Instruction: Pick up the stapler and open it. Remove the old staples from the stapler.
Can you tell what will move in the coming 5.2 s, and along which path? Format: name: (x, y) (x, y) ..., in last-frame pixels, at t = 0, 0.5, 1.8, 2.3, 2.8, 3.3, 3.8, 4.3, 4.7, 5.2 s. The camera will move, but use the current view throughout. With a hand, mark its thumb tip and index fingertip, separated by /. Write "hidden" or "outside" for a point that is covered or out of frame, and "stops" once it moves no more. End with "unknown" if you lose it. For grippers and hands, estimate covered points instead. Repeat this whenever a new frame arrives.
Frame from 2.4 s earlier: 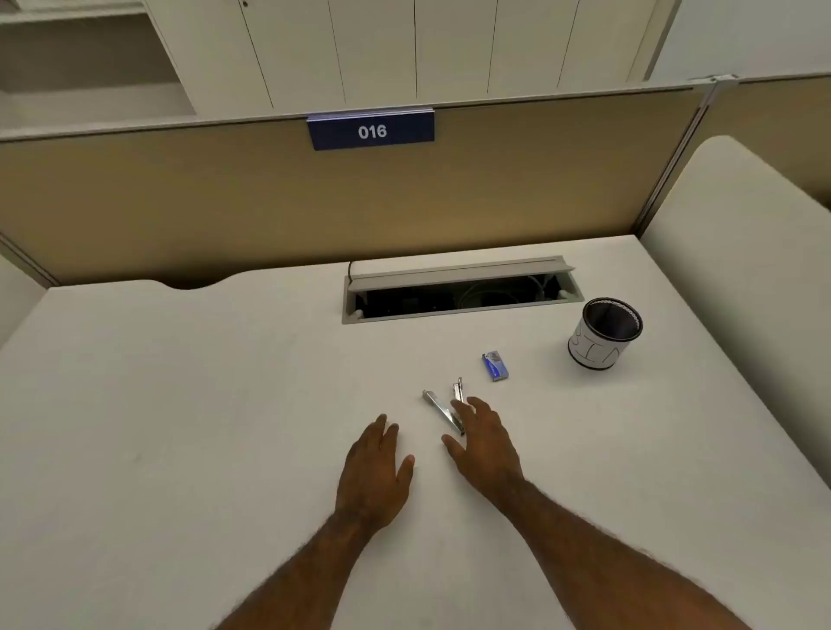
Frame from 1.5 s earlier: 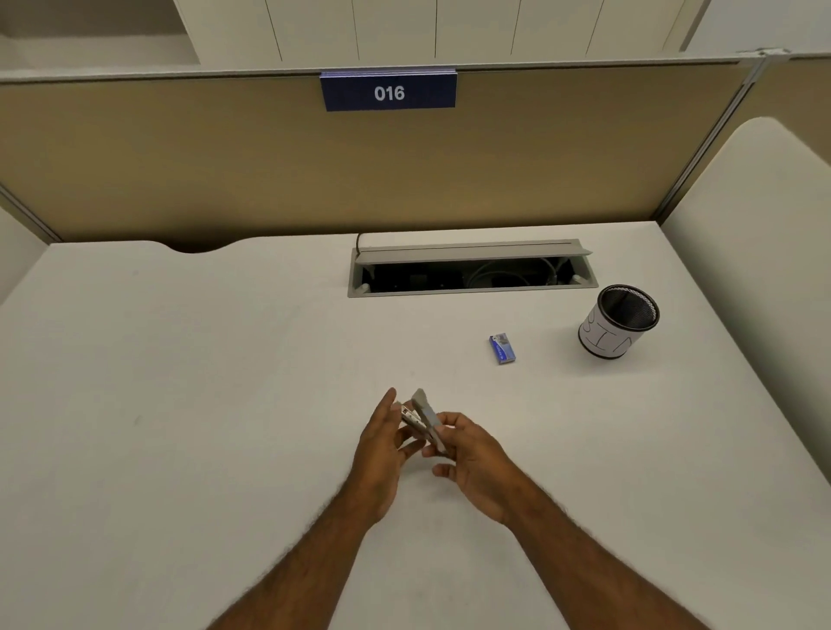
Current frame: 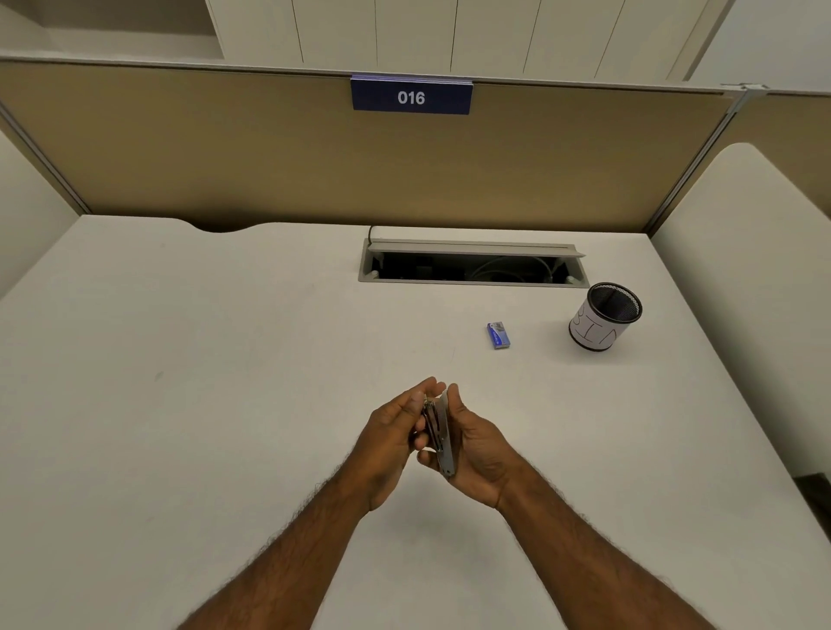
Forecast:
silver metal stapler: (439, 433) (424, 410) (417, 441) (414, 455) (416, 450) (417, 450) (418, 453) (414, 457) stops
left hand: (424, 395)/(443, 383) (404, 387)/(439, 388) (401, 377)/(435, 381) (401, 385)/(429, 391) (401, 386)/(433, 392) (412, 381)/(446, 393) (416, 386)/(440, 400) (414, 389)/(435, 405) (415, 387)/(435, 409) (423, 391)/(438, 418)
right hand: (452, 382)/(412, 409) (431, 381)/(424, 405) (418, 390)/(417, 391) (412, 398)/(410, 396) (406, 419)/(411, 422) (427, 402)/(427, 411) (435, 393)/(428, 395) (431, 391)/(425, 395) (429, 389)/(427, 393) (437, 404)/(431, 406)

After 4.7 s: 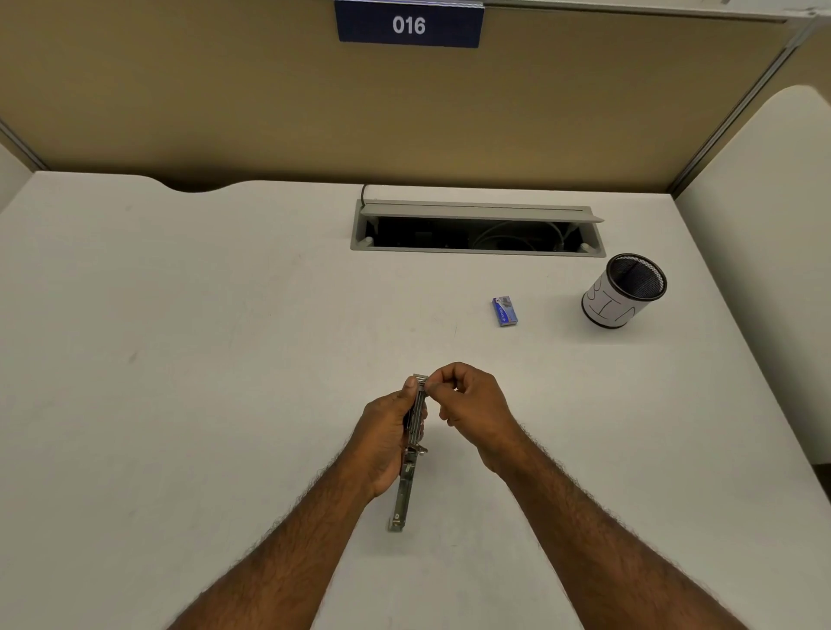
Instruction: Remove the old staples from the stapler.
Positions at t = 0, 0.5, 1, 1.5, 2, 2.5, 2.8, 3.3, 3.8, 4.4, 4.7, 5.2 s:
silver metal stapler: (409, 452) (408, 455) (413, 461) (419, 462) (423, 464) (415, 426) (430, 421) (428, 441) (432, 436) (425, 426) (469, 397) (435, 442)
left hand: (414, 378)/(436, 400) (423, 382)/(439, 412) (430, 391)/(446, 413) (432, 398)/(421, 434) (425, 406)/(419, 405) (411, 402)/(429, 404) (421, 401)/(442, 400) (421, 386)/(446, 385) (426, 380)/(445, 378) (420, 376)/(439, 372) (458, 399)/(466, 394) (423, 404)/(422, 390)
right hand: (429, 379)/(427, 383) (438, 396)/(431, 399) (443, 403)/(437, 395) (444, 408)/(444, 408) (473, 433)/(464, 437) (449, 416)/(447, 421) (430, 410)/(432, 396) (429, 415)/(429, 403) (440, 388)/(433, 365) (451, 397)/(444, 392) (448, 422)/(425, 410) (431, 447)/(420, 442)

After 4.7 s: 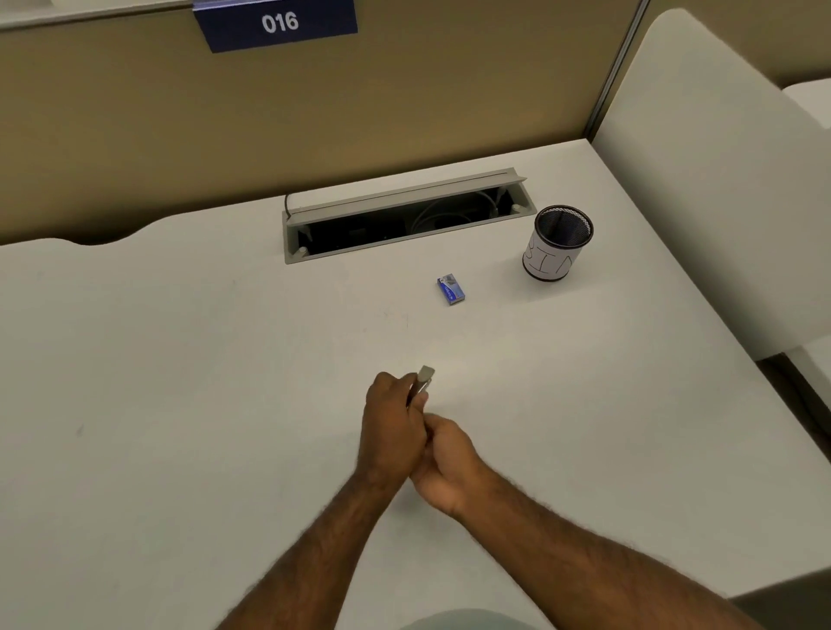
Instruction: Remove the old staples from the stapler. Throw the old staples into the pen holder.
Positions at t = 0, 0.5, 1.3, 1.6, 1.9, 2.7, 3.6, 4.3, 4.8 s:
silver metal stapler: (419, 384) (403, 436) (371, 433) (371, 433) (378, 420) stops
old staples: hidden (429, 419) (429, 419) (429, 419) (430, 418) (432, 415) (471, 396) (483, 393) (489, 386)
left hand: (416, 388)/(423, 381) (386, 401)/(383, 388) (368, 411)/(359, 394) (364, 410)/(361, 394) (347, 401)/(344, 390) (412, 411)/(415, 418) (438, 443)/(414, 411) (444, 442)/(446, 392) (433, 399)/(438, 390)
right hand: (411, 413)/(387, 407) (403, 441)/(391, 439) (374, 447)/(374, 428) (380, 443)/(379, 434) (415, 431)/(415, 424) (435, 414)/(434, 408) (472, 399)/(474, 396) (486, 395)/(487, 391) (493, 391)/(493, 389)

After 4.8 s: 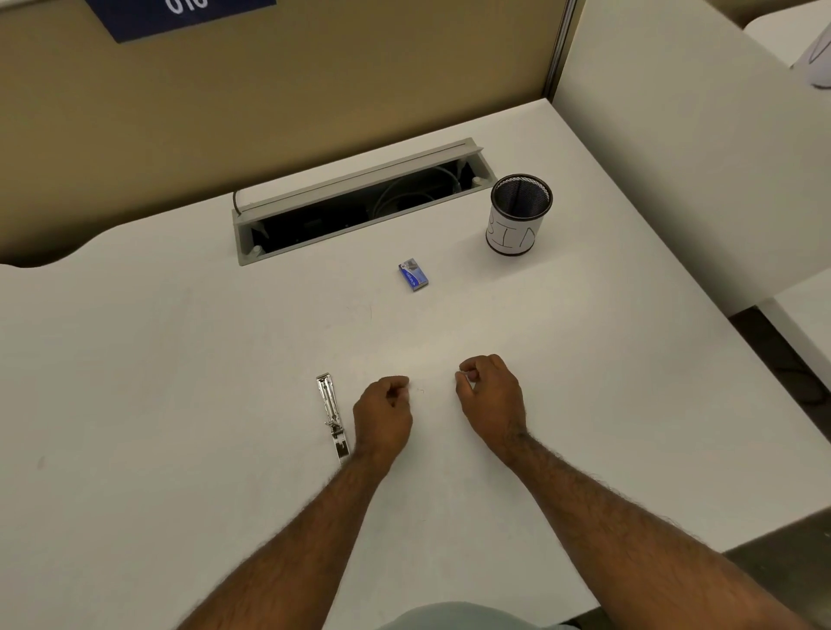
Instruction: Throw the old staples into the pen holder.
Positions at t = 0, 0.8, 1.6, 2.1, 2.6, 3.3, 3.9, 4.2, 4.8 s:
left hand: (401, 392)/(406, 381) (415, 386)/(417, 394) (413, 390)/(405, 390) (413, 393)/(394, 392) (395, 395)/(403, 393) (414, 397)/(418, 404) (405, 404)/(413, 398) (392, 383)/(405, 380) (390, 383)/(400, 374)
right hand: (463, 376)/(463, 374) (461, 374)/(463, 373) (461, 375)/(463, 373) (460, 376)/(462, 374) (460, 375)/(462, 373) (494, 292)/(495, 289) (532, 221)/(527, 223) (461, 365)/(457, 363) (428, 393)/(424, 387)

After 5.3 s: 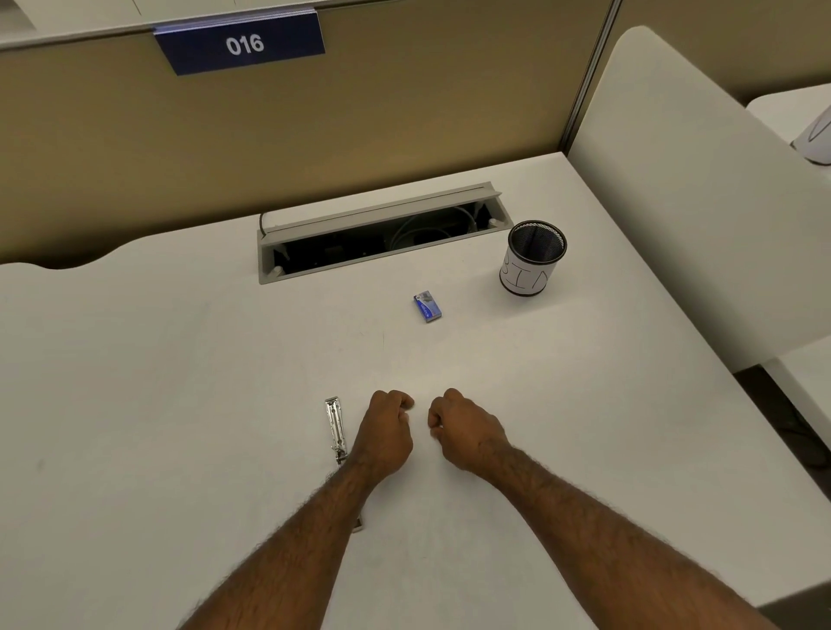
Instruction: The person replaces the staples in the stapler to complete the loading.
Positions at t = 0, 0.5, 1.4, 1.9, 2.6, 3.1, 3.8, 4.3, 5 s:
right hand: (437, 427)/(434, 422) (443, 429)/(435, 423) (451, 424)/(460, 425) (439, 428)/(456, 410) (481, 416)/(476, 421) (447, 460)/(447, 451) (449, 461)/(452, 447) (450, 460)/(470, 441) (485, 440)/(484, 444)

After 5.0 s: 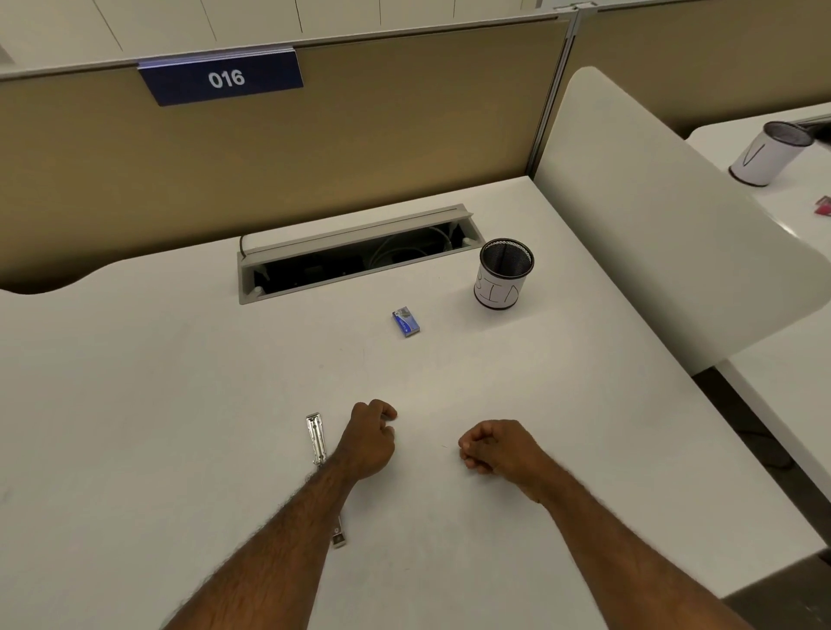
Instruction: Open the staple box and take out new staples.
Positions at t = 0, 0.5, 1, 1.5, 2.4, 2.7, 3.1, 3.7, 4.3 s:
left hand: (383, 428)/(394, 417) (385, 429)/(394, 417) (385, 428)/(393, 415) (384, 428)/(394, 415) (391, 429)/(394, 415) (390, 428)/(394, 414) (393, 428)/(396, 416) (417, 419)/(404, 394) (420, 430)/(402, 387)
right hand: (464, 448)/(463, 452) (456, 436)/(448, 443) (459, 437)/(445, 442) (457, 415)/(460, 416) (440, 439)/(461, 422) (466, 418)/(461, 415) (475, 385)/(471, 378) (491, 258)/(479, 253) (410, 344)/(404, 318)

